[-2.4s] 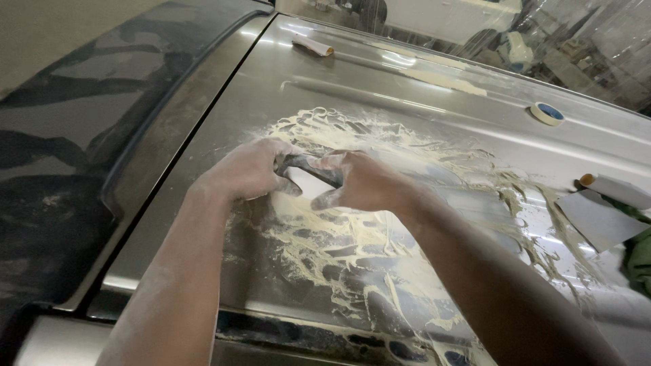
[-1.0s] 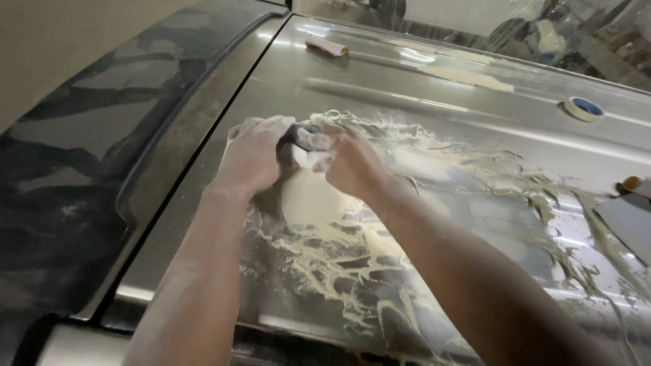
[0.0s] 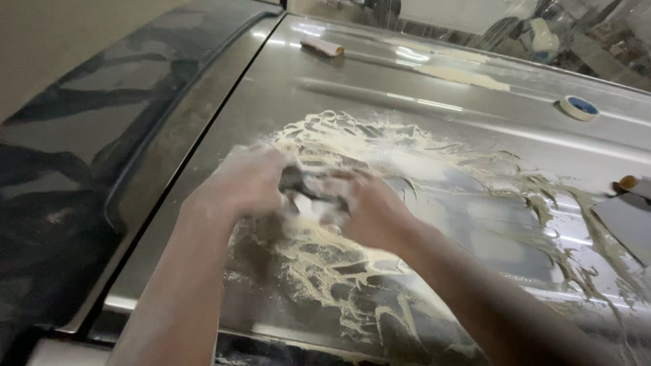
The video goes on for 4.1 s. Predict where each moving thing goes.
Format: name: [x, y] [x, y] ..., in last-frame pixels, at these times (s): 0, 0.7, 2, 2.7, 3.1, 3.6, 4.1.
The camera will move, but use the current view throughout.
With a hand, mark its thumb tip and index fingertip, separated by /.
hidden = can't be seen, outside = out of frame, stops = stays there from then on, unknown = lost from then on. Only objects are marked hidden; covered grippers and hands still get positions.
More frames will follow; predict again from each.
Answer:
dark sanding block with white sandpaper: [310, 197] [308, 200] [306, 194] [304, 173] [305, 174] [307, 209] [304, 219]
left hand: [278, 206]/[285, 185] [279, 208]/[287, 186] [272, 201]/[277, 180] [293, 200]/[293, 148] [290, 192]/[295, 156] [297, 239]/[294, 213] [269, 179]/[254, 131]
right hand: [326, 220]/[320, 191] [328, 223]/[326, 182] [321, 215]/[311, 169] [314, 209]/[313, 155] [314, 199]/[314, 161] [314, 237]/[320, 191] [298, 209]/[307, 200]

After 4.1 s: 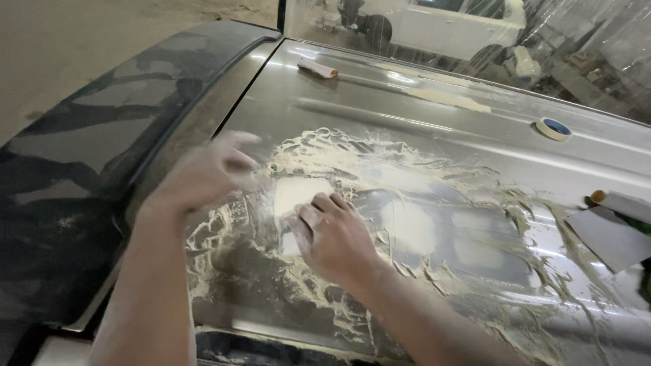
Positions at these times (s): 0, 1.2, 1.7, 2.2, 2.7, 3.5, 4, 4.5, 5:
dark sanding block with white sandpaper: [299, 230] [302, 183] [303, 183] [319, 243] [303, 251] [298, 209] [318, 250] [318, 249] [322, 222]
left hand: [267, 190]/[254, 147] [250, 165]/[231, 149] [254, 166]/[237, 148] [257, 165]/[240, 148] [262, 162]/[244, 146] [266, 165]/[250, 149] stops
right hand: [294, 220]/[302, 212] [292, 179]/[292, 180] [296, 177]/[299, 168] [309, 233]/[313, 234] [290, 237]/[286, 243] [291, 202]/[296, 199] [312, 238]/[307, 250] [313, 238]/[310, 243] [317, 218]/[325, 205]

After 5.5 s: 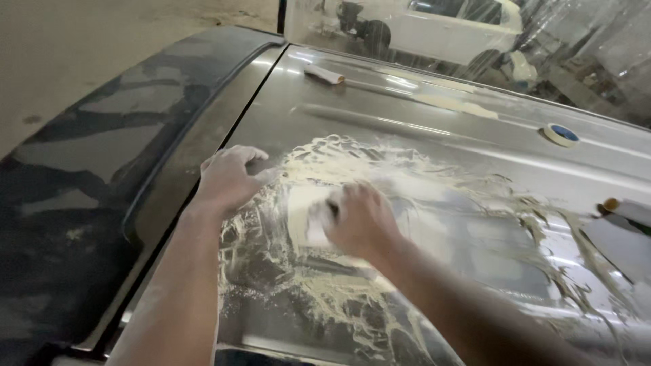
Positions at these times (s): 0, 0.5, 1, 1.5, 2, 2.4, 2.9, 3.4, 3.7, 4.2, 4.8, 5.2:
dark sanding block with white sandpaper: [328, 216] [325, 201] [311, 187] [313, 178] [307, 176] [311, 213] [320, 229] [337, 239] [335, 179] [336, 180] [345, 180] [352, 188]
left hand: [277, 173]/[261, 158] [277, 176]/[263, 160] [284, 175]/[268, 158] [283, 176]/[270, 159] [279, 174]/[269, 161] [284, 174]/[274, 157] [286, 177]/[275, 162] [288, 179]/[275, 162] [290, 180]/[274, 165] [286, 180]/[276, 166] stops
right hand: [328, 208]/[338, 216] [318, 198]/[332, 207] [308, 183]/[324, 178] [307, 173]/[328, 176] [302, 169]/[314, 160] [306, 211]/[317, 202] [317, 223]/[329, 218] [335, 229]/[344, 215] [335, 173]/[347, 155] [334, 171]/[346, 159] [341, 175]/[350, 162] [355, 184]/[360, 164]

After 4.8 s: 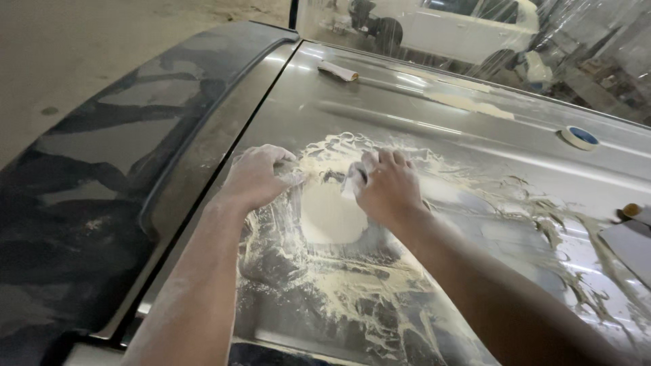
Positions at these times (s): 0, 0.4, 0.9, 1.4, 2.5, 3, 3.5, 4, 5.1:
dark sanding block with white sandpaper: [357, 178] [363, 186] [356, 198] [366, 210] [307, 222] [306, 202] [304, 209] [285, 205] [275, 218]
left hand: [300, 177]/[290, 161] [301, 178]/[293, 162] [306, 178]/[293, 158] [390, 258]/[386, 183] [323, 230]/[311, 212] [316, 195]/[311, 187] [313, 204]/[306, 195] [290, 208]/[279, 198] [278, 209]/[282, 184]
right hand: [353, 173]/[362, 160] [367, 182]/[372, 162] [352, 193]/[359, 188] [358, 211]/[357, 207] [428, 271]/[426, 258] [411, 286]/[403, 262] [417, 278]/[415, 258] [417, 282]/[415, 263] [412, 287]/[410, 268]

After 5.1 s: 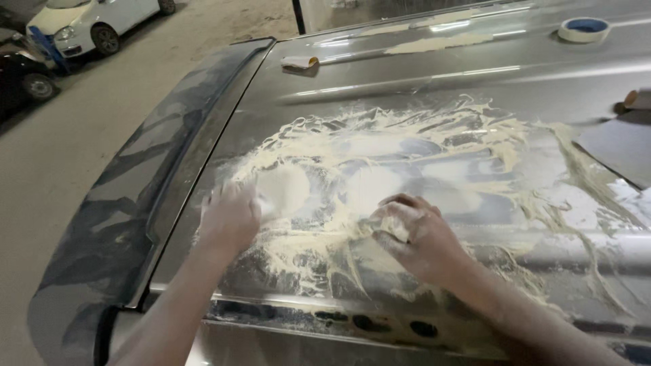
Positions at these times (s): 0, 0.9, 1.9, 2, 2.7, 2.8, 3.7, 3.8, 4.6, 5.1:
dark sanding block with white sandpaper: [254, 207] [252, 178] [260, 197] [259, 183] [260, 172] [261, 193] [248, 177] [247, 182] [238, 235] [235, 234]
left hand: [253, 199]/[255, 178] [253, 166]/[248, 161] [260, 189]/[250, 177] [257, 179]/[250, 172] [257, 165]/[250, 156] [257, 188]/[250, 172] [247, 169]/[241, 165] [246, 169]/[240, 161] [233, 226]/[228, 217] [230, 230]/[223, 221]
right hand: [376, 238]/[378, 222] [352, 238]/[356, 219] [321, 333]/[310, 317] [325, 335]/[321, 319] [320, 347]/[300, 320] [319, 342]/[295, 329] [320, 351]/[300, 321] [322, 347]/[305, 315] [308, 346]/[293, 314] [309, 344]/[295, 308]

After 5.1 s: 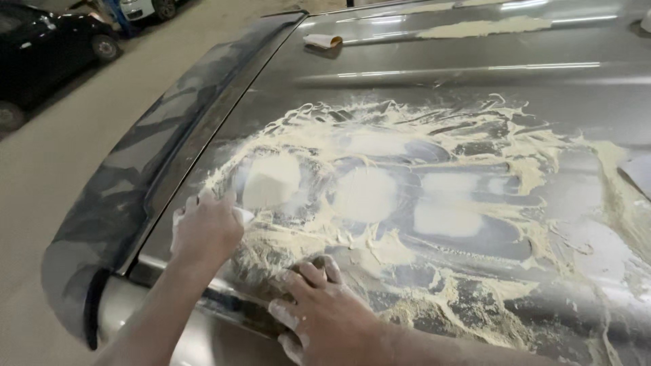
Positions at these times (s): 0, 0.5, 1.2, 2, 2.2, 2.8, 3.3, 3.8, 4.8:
dark sanding block with white sandpaper: [235, 216] [236, 213] [240, 176] [270, 202] [279, 161] [290, 161] [291, 162] [291, 158] [264, 157]
left hand: [230, 212]/[226, 201] [233, 208]/[237, 185] [240, 166]/[235, 166] [268, 197]/[265, 189] [280, 150]/[273, 151] [289, 159]/[283, 161] [290, 158]/[287, 149] [288, 156]/[285, 146] [264, 152]/[260, 147]
right hand: [283, 340]/[278, 301] [282, 341]/[274, 303] [289, 338]/[281, 302] [285, 340]/[280, 310] [286, 341]/[275, 306] [294, 336]/[284, 305] [294, 334]/[283, 302] [292, 335]/[280, 305] [300, 329]/[289, 301]

